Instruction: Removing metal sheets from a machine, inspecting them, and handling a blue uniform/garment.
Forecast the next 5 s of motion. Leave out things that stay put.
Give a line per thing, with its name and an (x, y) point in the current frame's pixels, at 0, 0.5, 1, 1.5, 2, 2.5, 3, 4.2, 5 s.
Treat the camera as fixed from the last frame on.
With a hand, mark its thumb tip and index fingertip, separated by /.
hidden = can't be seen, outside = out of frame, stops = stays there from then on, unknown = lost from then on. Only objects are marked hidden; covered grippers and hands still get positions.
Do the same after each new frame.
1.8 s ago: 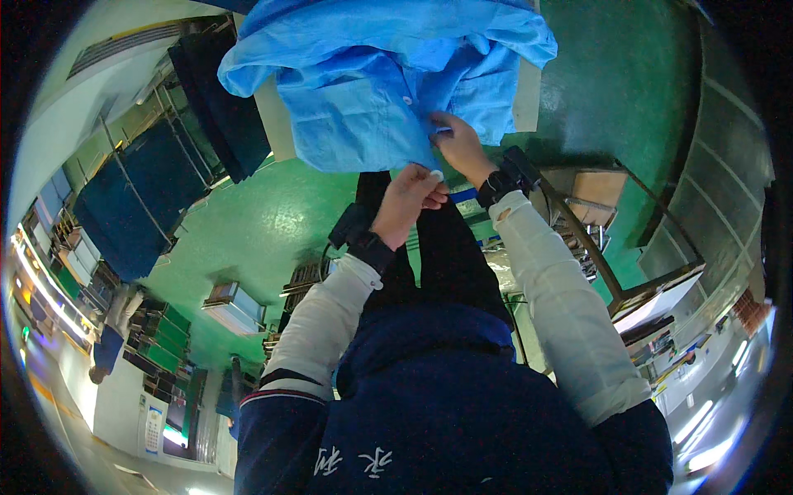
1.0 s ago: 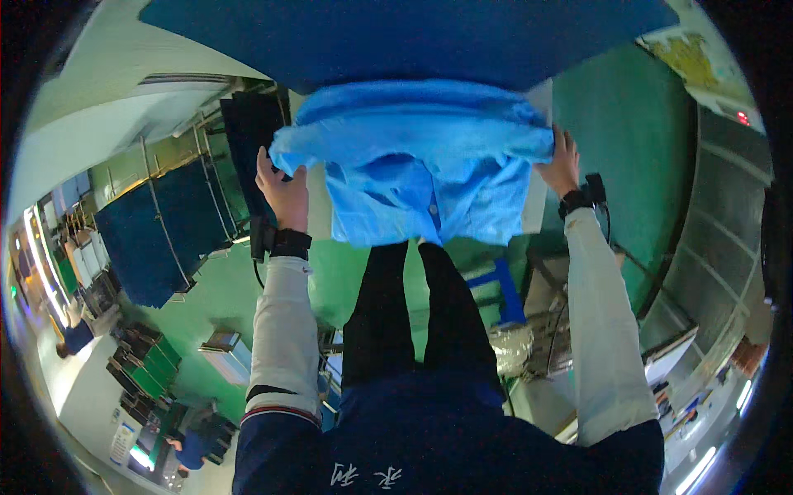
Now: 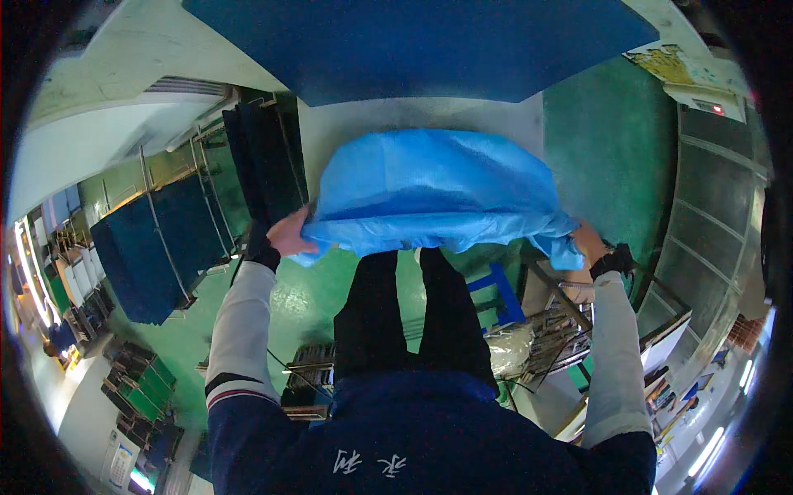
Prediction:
light blue work jacket: (434, 192) (434, 193) (434, 196) (435, 248) (527, 413) (552, 431) (517, 429) outside outside
left hand: (316, 246)/(311, 207) (316, 254)/(312, 248) (258, 218)/(255, 213) (214, 268)/(202, 277) (315, 432)/(302, 429) (523, 446)/(546, 439) (498, 427)/(507, 378) (308, 470)/(305, 462) unknown
right hand: (561, 236)/(558, 226) (554, 233)/(541, 233) (582, 221)/(580, 207) (620, 223)/(622, 212) (649, 376)/(645, 344) (544, 442)/(519, 430) (513, 457)/(500, 455) unknown

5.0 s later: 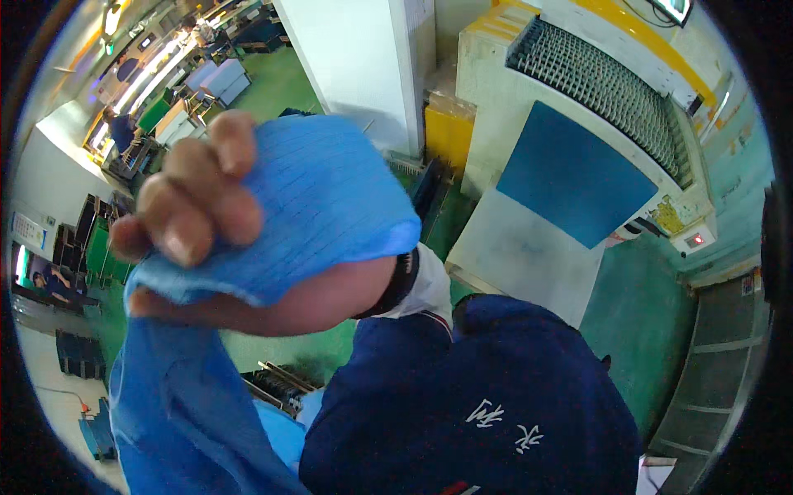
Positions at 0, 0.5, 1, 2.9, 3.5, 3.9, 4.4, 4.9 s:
light blue work jacket: (198, 384) (255, 215) (751, 317) (609, 375) (552, 375) stops
left hand: (140, 305)/(132, 234) (118, 393)/(117, 208) (235, 114)/(250, 100) (602, 279)/(610, 272) (645, 254)/(634, 251) (655, 247)/(647, 241) (639, 239)/(626, 234) (651, 274)/(648, 264)
right hand: (231, 190)/(205, 141) (628, 225)/(635, 208) (719, 345)/(719, 332) (541, 276)/(529, 275) (560, 257)/(551, 256) (567, 254)/(559, 251) (579, 257)/(571, 251) (590, 267)/(582, 260)

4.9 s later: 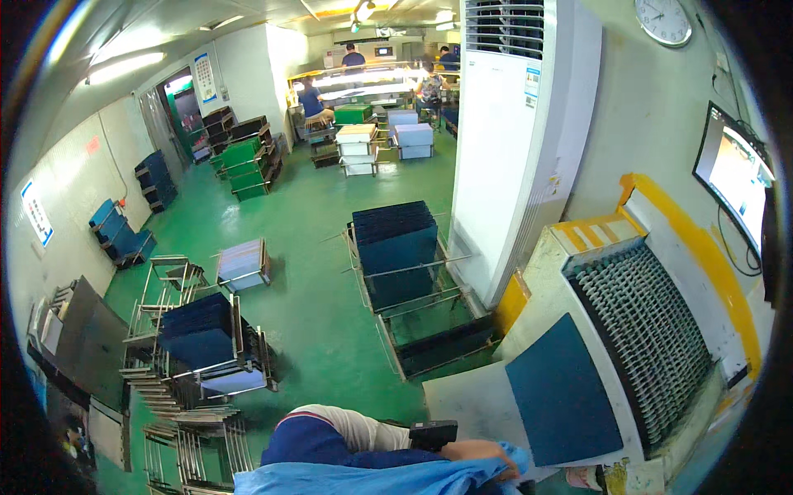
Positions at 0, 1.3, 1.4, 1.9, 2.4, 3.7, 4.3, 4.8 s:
light blue work jacket: (378, 480) (388, 428) (388, 430) (432, 438) (422, 455) (459, 487) (451, 475) (462, 456)
left hand: (502, 481)/(516, 478) (483, 431)/(494, 433) (486, 430)/(497, 432) (489, 430)/(500, 436) (493, 442)/(506, 442) (460, 416)/(489, 414) (478, 430)/(505, 427) (462, 418)/(479, 419)
right hand: (490, 456)/(491, 447) (488, 444)/(492, 433) (493, 453)/(495, 443) (518, 445)/(517, 425) (532, 427)/(532, 430) outside/(492, 466) (480, 433)/(492, 414) (542, 446)/(537, 426)

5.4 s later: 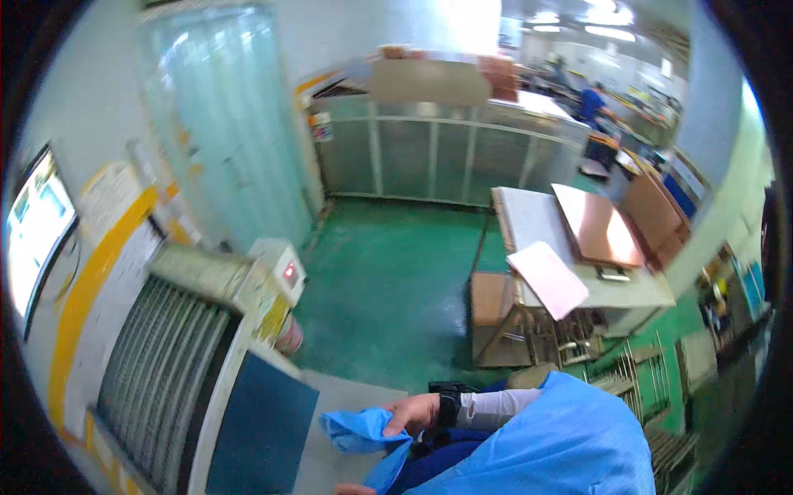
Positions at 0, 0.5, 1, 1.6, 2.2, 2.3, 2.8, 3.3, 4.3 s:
light blue work jacket: (545, 452) (561, 481) (549, 494) outside (552, 494) (554, 493) outside outside outside
left hand: outside (363, 460)/(362, 442) (343, 462)/(342, 450) (332, 478)/(331, 466) (323, 492)/(321, 480) (324, 494)/(322, 482) outside outside outside
right hand: (389, 436)/(365, 439) (414, 457)/(405, 458) (394, 452)/(385, 444) outside outside outside (353, 483)/(346, 489) (350, 405)/(339, 413) (259, 413)/(256, 409)

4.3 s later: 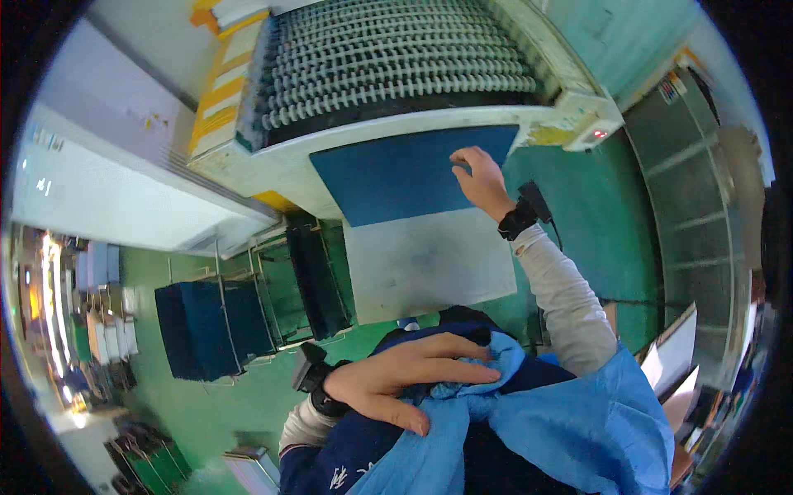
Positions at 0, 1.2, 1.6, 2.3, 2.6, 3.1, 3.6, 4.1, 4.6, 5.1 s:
light blue work jacket: (520, 418) (539, 321) (539, 342) (522, 383) (503, 368) (467, 341) (481, 339) (497, 303) (496, 345) (493, 381)
blue metal sheet: (411, 173) (399, 178) (403, 197) (388, 194) (383, 126) (374, 54) (391, 85) stops
left hand: (417, 439)/(488, 374) (499, 466)/(541, 445) outside (422, 400)/(417, 382) (401, 353)/(399, 348) (392, 330)/(394, 314) (393, 357)/(375, 340) (460, 371)/(469, 345) (450, 367)/(452, 341) (438, 388)/(439, 372)
right hand: (456, 168)/(458, 162) (430, 153)/(425, 146) (424, 181)/(429, 173) (448, 168)/(450, 150) (530, 125)/(523, 117) (474, 93)/(472, 90) (430, 77)/(423, 77) (478, 260)/(452, 263) (463, 343)/(432, 340) (429, 370)/(392, 363)

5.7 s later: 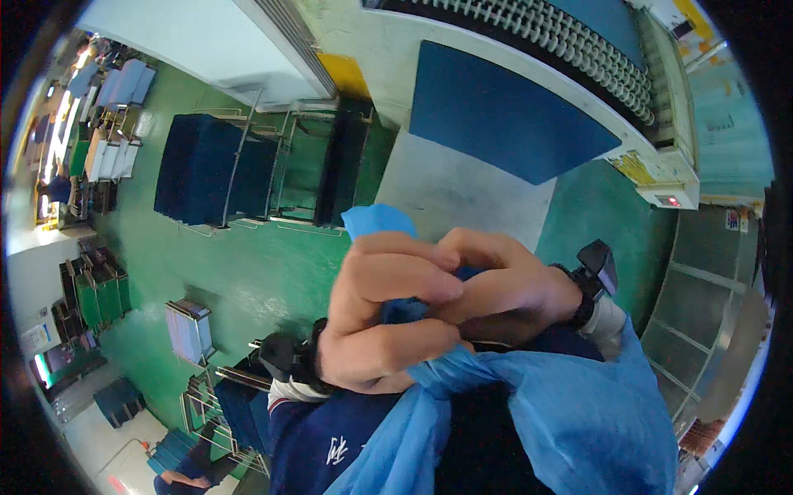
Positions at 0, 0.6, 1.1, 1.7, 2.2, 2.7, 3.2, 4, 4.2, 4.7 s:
light blue work jacket: (520, 377) (478, 382) (469, 376) (481, 397) (539, 447) (520, 445) outside (409, 414) (338, 408) (684, 351)
left hand: (464, 339)/(460, 330) (425, 375)/(433, 350) (393, 388)/(400, 361) (406, 385)/(396, 344) (442, 457)/(460, 469) (266, 492)/(280, 486) (195, 486)/(213, 488) (248, 341)/(298, 305) (202, 409)/(219, 408) (247, 321)/(254, 323)
right hand: (452, 332)/(445, 319) (500, 293)/(512, 267) (493, 299)/(482, 270) (616, 175)/(563, 108) (575, 411)/(535, 418) (700, 392)/(682, 404) (697, 430)/(671, 446) (682, 245)/(689, 233) (662, 210)/(670, 187) (651, 207)/(663, 188)

